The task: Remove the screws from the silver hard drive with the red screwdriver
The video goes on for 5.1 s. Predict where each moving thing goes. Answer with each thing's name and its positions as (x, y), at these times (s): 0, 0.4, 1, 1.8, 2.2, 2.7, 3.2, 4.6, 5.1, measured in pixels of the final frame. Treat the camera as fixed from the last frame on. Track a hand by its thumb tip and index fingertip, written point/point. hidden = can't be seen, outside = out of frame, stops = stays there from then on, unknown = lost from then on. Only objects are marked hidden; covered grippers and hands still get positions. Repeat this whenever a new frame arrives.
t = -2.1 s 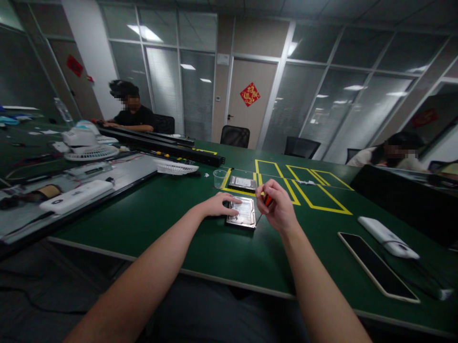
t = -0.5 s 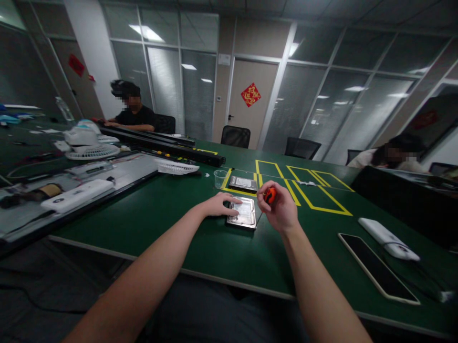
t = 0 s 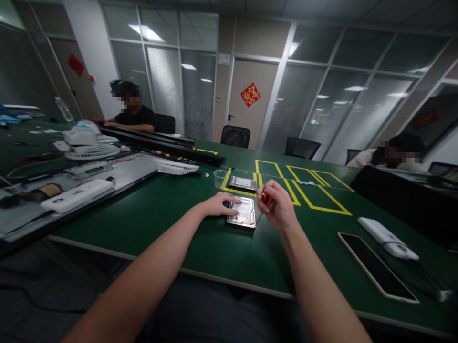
right hand: (266, 188)/(268, 194) (269, 187)/(267, 195) (272, 183)/(267, 194) (267, 188)/(267, 195) (274, 182)/(265, 192) (271, 184)/(269, 191) (267, 186)/(268, 193) stops

